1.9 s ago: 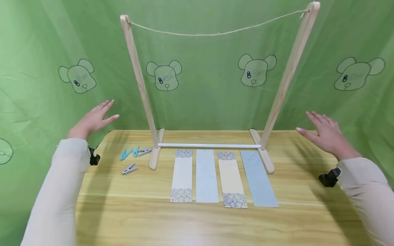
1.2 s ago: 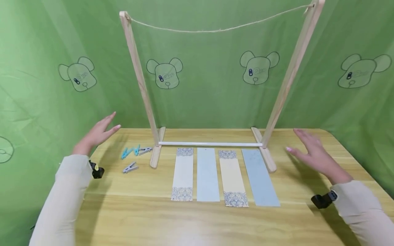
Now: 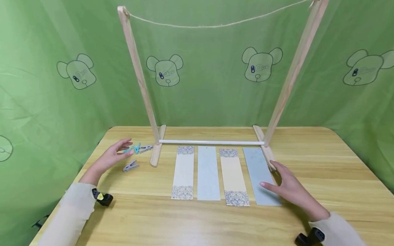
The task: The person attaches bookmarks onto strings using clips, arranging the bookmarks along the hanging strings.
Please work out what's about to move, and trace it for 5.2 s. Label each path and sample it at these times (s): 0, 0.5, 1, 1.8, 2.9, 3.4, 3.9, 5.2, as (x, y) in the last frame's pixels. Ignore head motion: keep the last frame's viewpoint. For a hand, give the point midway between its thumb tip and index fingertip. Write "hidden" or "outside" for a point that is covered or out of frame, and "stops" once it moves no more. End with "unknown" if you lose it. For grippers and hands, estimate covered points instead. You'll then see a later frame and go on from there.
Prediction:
light blue bookmark: (262, 175) (262, 175) (260, 176) (256, 175) (255, 175) (250, 153) (249, 126) (247, 83)
gray clothespin: (130, 166) (130, 166) (130, 166) (132, 164) (133, 162) (134, 157) (148, 141) (182, 92)
left hand: (142, 145) (146, 153) (146, 156) (147, 162) (148, 161) (148, 148) (159, 133) (192, 84)
right hand: (274, 171) (272, 176) (271, 180) (273, 180) (274, 174) (273, 157) (271, 136) (267, 98)

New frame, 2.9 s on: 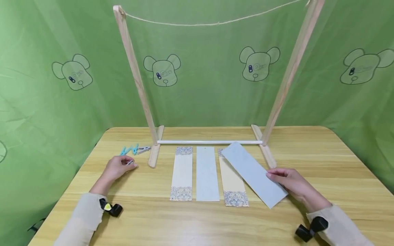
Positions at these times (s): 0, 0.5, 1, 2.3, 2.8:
light blue bookmark: (254, 175) (249, 153) (247, 126) (245, 82) (248, 70)
gray clothespin: (130, 163) (132, 158) (146, 142) (179, 91) (199, 64)
left hand: (146, 162) (146, 149) (157, 133) (190, 84) (211, 55)
right hand: (273, 174) (271, 156) (269, 136) (265, 98) (268, 87)

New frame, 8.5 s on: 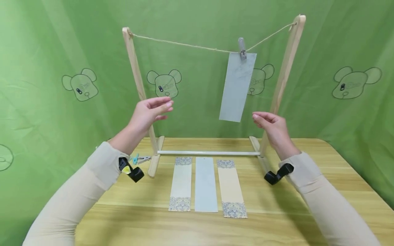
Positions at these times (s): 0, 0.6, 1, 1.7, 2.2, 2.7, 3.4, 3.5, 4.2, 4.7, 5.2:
left hand: (182, 102) (161, 128) (149, 141) (136, 147) (133, 148) (134, 151) (136, 154) (136, 154) (137, 155) stops
right hand: (261, 114) (257, 143) (254, 158) (249, 173) (245, 176) (245, 178) (241, 182) (240, 183) (242, 179) stops

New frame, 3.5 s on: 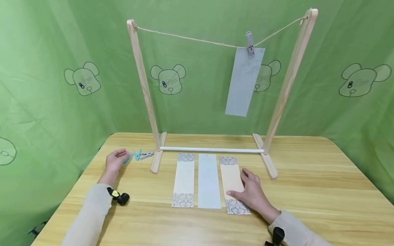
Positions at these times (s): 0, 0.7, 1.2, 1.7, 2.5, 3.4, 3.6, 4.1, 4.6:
cream bookmark with patterned ends: (233, 184) (233, 182) (233, 181) (233, 181) (235, 181) (227, 155) (224, 147) (219, 132) (217, 119)
turquoise clothespin: (127, 159) (128, 156) (127, 154) (128, 154) (127, 153) (131, 140) (137, 134) (147, 126) (160, 112)
left hand: (139, 151) (140, 152) (141, 152) (142, 152) (141, 151) (144, 133) (149, 128) (158, 120) (169, 106)
right hand: (244, 180) (246, 176) (246, 176) (247, 175) (249, 171) (244, 150) (242, 143) (237, 130) (235, 119)

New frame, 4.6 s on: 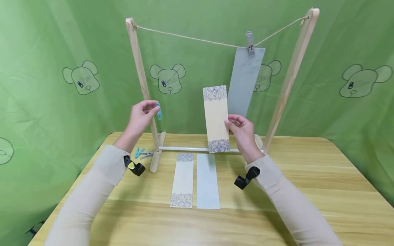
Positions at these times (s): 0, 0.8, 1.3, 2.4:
cream bookmark with patterned ends: (216, 119) (216, 104) (217, 95) (217, 84)
turquoise clothespin: (159, 111) (180, 84) (194, 63) (214, 31)
left hand: (169, 106) (189, 78) (203, 55) (221, 19)
right hand: (234, 119) (234, 105) (236, 97) (235, 87)

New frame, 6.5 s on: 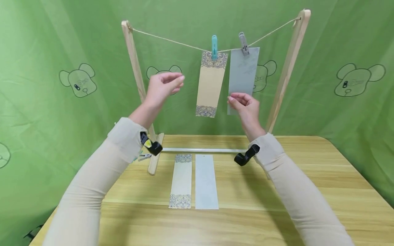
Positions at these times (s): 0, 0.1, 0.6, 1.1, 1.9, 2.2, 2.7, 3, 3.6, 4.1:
left hand: (193, 78) (188, 86) (167, 119) (156, 138) (141, 146) (142, 147) (145, 148) (147, 148) stops
right hand: (238, 97) (239, 100) (245, 117) (243, 138) (230, 162) (224, 167) (221, 172) (220, 174) stops

